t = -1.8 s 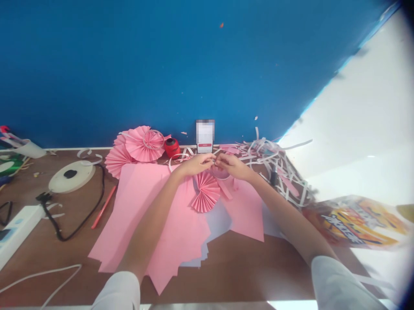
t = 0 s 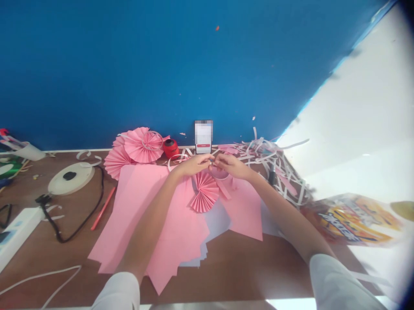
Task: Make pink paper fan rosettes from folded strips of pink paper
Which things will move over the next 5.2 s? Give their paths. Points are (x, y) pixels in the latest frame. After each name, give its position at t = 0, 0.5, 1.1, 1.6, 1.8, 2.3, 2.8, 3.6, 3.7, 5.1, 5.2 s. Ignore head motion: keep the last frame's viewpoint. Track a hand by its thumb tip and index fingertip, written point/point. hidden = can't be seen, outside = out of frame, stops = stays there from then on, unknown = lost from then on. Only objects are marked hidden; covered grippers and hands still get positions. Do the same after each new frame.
left hand: (211, 164)/(218, 161) (210, 163)/(217, 161) (211, 164)/(218, 161) (209, 164)/(217, 161) (210, 164)/(217, 161) (209, 164)/(217, 161) (209, 164)/(217, 161) (208, 163)/(215, 161) (208, 164)/(215, 161) (212, 164)/(213, 168) (213, 164)/(214, 167)

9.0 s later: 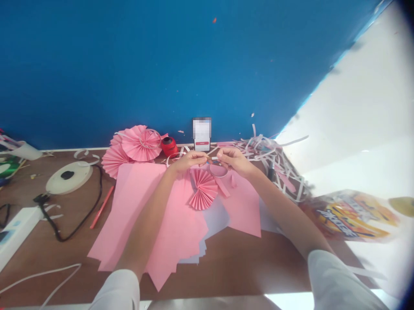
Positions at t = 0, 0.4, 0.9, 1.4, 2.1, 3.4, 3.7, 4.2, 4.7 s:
white double-sided tape strip: (213, 158) (213, 158) (213, 158) (213, 158) (213, 158) (211, 170) (213, 172) (212, 162) (211, 159)
left hand: (208, 160)/(210, 162) (207, 160)/(210, 162) (205, 160)/(208, 164) (204, 160)/(204, 165) (203, 160)/(203, 167) (214, 165)/(211, 166) (214, 162)/(213, 168) (212, 160)/(208, 166) (211, 157)/(208, 164)
right hand: (219, 154)/(222, 161) (219, 154)/(222, 160) (221, 153)/(222, 160) (221, 154)/(222, 160) (222, 154)/(223, 159) (213, 161)/(217, 168) (214, 162)/(215, 167) (214, 160)/(213, 164) (215, 159)/(212, 162)

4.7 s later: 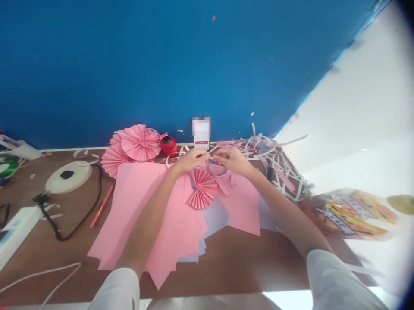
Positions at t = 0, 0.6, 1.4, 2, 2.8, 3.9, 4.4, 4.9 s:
left hand: (211, 156)/(207, 163) (208, 155)/(205, 163) (205, 155)/(201, 163) (201, 153)/(198, 162) (194, 148)/(191, 157) (210, 159)/(211, 163) (209, 162)/(208, 166) (209, 162)/(205, 166)
right hand: (214, 158)/(211, 161) (214, 157)/(212, 159) (214, 158)/(211, 157) (215, 157)/(213, 158) (219, 153)/(219, 157) (218, 156)/(213, 158) (220, 151)/(214, 159) (215, 161)/(213, 164)

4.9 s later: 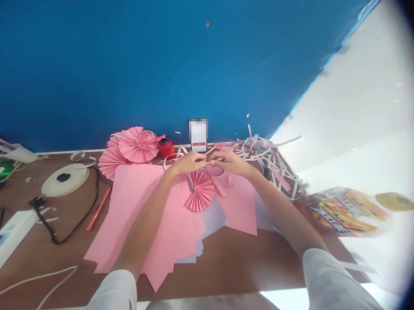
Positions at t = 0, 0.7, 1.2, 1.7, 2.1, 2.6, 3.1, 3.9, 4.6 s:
white double-sided tape strip: (208, 161) (210, 158) (209, 157) (207, 154) (226, 155) (225, 157) (219, 156) (204, 170) (215, 158)
thin white tape backing strip: hidden hidden hidden (190, 149) (183, 151) (184, 137) stops
left hand: (206, 164)/(202, 167) (210, 156)/(204, 163) (210, 158)/(202, 161) (191, 146)/(191, 143) (183, 144)/(187, 140) (189, 145)/(192, 143) (204, 163)/(203, 165) (201, 175)/(203, 174) (198, 192)/(204, 188)
right hand: (212, 162)/(209, 165) (213, 159)/(212, 162) (214, 160)/(212, 164) (212, 154)/(209, 160) (233, 133)/(214, 146) (243, 130)/(220, 137) (240, 142)/(241, 135) (204, 170)/(207, 173) (220, 166)/(226, 167)

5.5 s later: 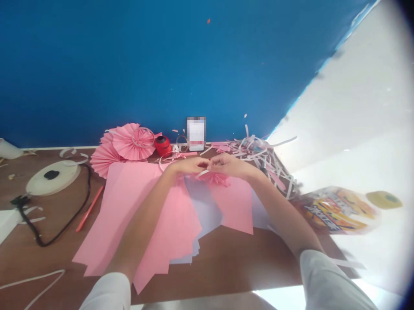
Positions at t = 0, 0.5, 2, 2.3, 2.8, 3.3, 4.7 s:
left hand: (208, 173)/(209, 173) (203, 176)/(211, 169) (202, 177)/(209, 171) (200, 178)/(209, 172) (199, 179)/(208, 173) (201, 174)/(208, 172) (208, 176)/(209, 170)
right hand: (207, 168)/(212, 174) (211, 167)/(213, 170) (216, 165)/(216, 168) (213, 167)/(215, 170) (215, 168)/(217, 170) (215, 169)/(219, 172) (216, 167)/(222, 169)

